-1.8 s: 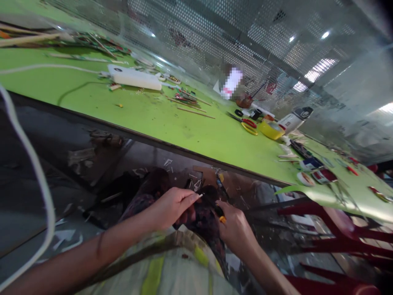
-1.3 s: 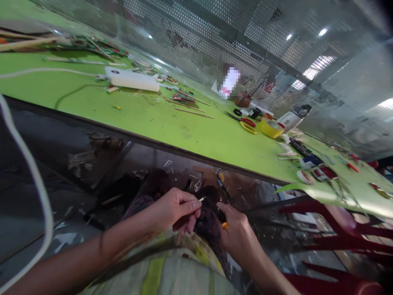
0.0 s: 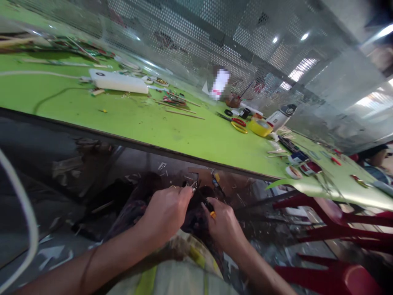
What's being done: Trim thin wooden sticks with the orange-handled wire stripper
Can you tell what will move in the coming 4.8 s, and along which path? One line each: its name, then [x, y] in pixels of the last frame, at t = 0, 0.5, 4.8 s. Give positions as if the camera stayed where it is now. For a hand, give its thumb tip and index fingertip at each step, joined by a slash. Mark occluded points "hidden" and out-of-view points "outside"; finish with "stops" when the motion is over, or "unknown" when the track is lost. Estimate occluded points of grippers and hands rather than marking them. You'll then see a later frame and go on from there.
orange-handled wire stripper: [208, 207] [212, 214] [211, 131]
short thin wooden stick: [193, 189] [194, 198] hidden
left hand: [188, 195]/[187, 202] [196, 199]/[189, 219] [195, 112]/[192, 115]
right hand: [207, 211]/[203, 200] [212, 218]/[208, 204] [215, 137]/[210, 121]

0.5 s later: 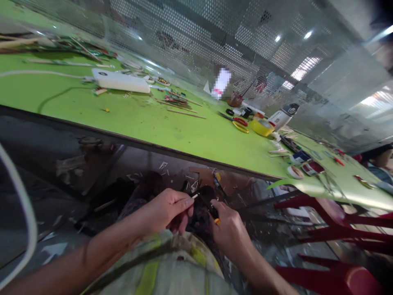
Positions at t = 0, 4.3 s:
orange-handled wire stripper: [213, 213] [212, 131]
left hand: [197, 198]/[190, 218] [197, 111]/[194, 115]
right hand: [213, 218]/[208, 203] [216, 137]/[212, 121]

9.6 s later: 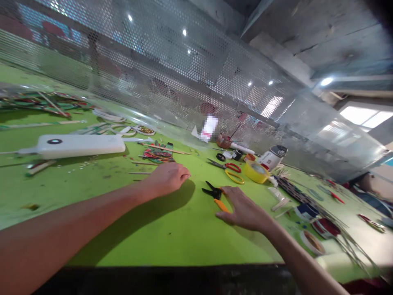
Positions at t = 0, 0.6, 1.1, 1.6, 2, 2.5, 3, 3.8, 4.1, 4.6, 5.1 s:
orange-handled wire stripper: [217, 195] [219, 186] [223, 174] [218, 177] [216, 178] [215, 180] [214, 180] [213, 181] [213, 182] [214, 180] [214, 177]
left hand: [188, 176]/[183, 182] [190, 174]/[187, 179] [186, 178]/[183, 184] [199, 170]/[197, 167] [194, 174]/[191, 177] [197, 178]/[196, 174] [196, 174]/[194, 171] [196, 173]/[196, 172] [200, 168]/[198, 169] [200, 164]/[200, 164] [199, 161]/[199, 166]
right hand: [219, 214]/[222, 189] [215, 192]/[212, 184] [216, 182]/[212, 181] [213, 179]/[212, 178] [213, 183]/[212, 183] [212, 184]/[213, 185] [212, 185]/[212, 184] [212, 187]/[211, 183] [212, 187]/[211, 183] [215, 186]/[214, 182] [216, 184]/[219, 171]

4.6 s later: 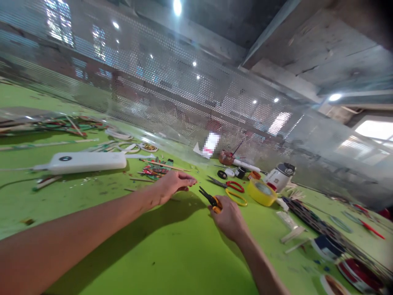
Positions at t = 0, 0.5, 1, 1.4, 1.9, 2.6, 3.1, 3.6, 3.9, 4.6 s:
short thin wooden stick: [196, 183] [196, 185] [196, 186] [196, 186] [193, 193] [193, 192] [193, 192] [193, 187] hidden hidden
left hand: [196, 183]/[196, 183] [196, 179]/[196, 184] [201, 185]/[197, 188] [201, 184]/[196, 189] [195, 190]/[194, 191] [198, 189]/[192, 199] [197, 188]/[191, 197] [195, 176]/[193, 189] [189, 177]/[184, 183] [188, 188]/[186, 193]
right hand: [213, 208]/[213, 202] [214, 205]/[218, 191] [216, 208]/[216, 192] [216, 208]/[216, 193] [217, 209]/[212, 194] [218, 211]/[212, 203] [216, 211]/[211, 202] [215, 211]/[211, 201] [214, 212]/[211, 199] [213, 214]/[208, 202]

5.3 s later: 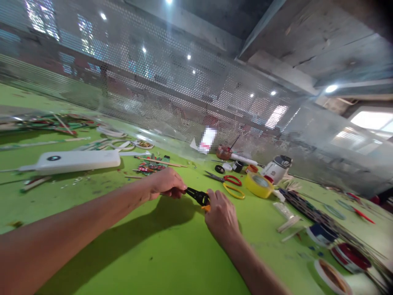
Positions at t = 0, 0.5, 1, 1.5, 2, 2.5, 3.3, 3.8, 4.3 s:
orange-handled wire stripper: [202, 198] [202, 198] [200, 200] [202, 200] [203, 199] [202, 198] [202, 199] [203, 197] [289, 279]
short thin wooden stick: [185, 190] [185, 190] [184, 192] [185, 191] [187, 190] [186, 190] hidden hidden [196, 230]
left hand: [188, 187]/[184, 192] [187, 187]/[182, 194] [187, 188]/[182, 194] [187, 188]/[182, 195] [190, 186]/[186, 193] [191, 186]/[189, 190] [171, 194]/[171, 194] [177, 185]/[174, 188] [193, 236]/[191, 243]
right hand: [214, 207]/[208, 195] [214, 207]/[207, 194] [213, 209]/[206, 198] [213, 209]/[206, 198] [212, 208]/[207, 195] [212, 208]/[206, 199] [211, 209]/[207, 202] [213, 208]/[207, 200] outside/[272, 255]

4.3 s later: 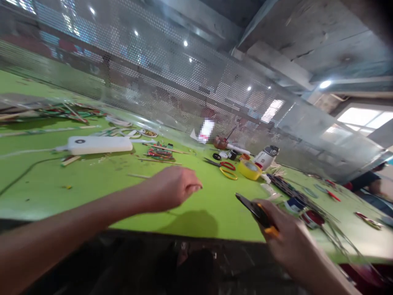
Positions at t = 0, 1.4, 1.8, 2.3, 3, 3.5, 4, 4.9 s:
orange-handled wire stripper: [260, 216] outside outside outside outside outside outside outside
short thin wooden stick: [201, 187] outside outside outside outside outside outside outside
left hand: [199, 189]/[197, 196] outside outside outside outside outside outside outside
right hand: [267, 228]/[251, 204] outside outside outside outside outside outside outside

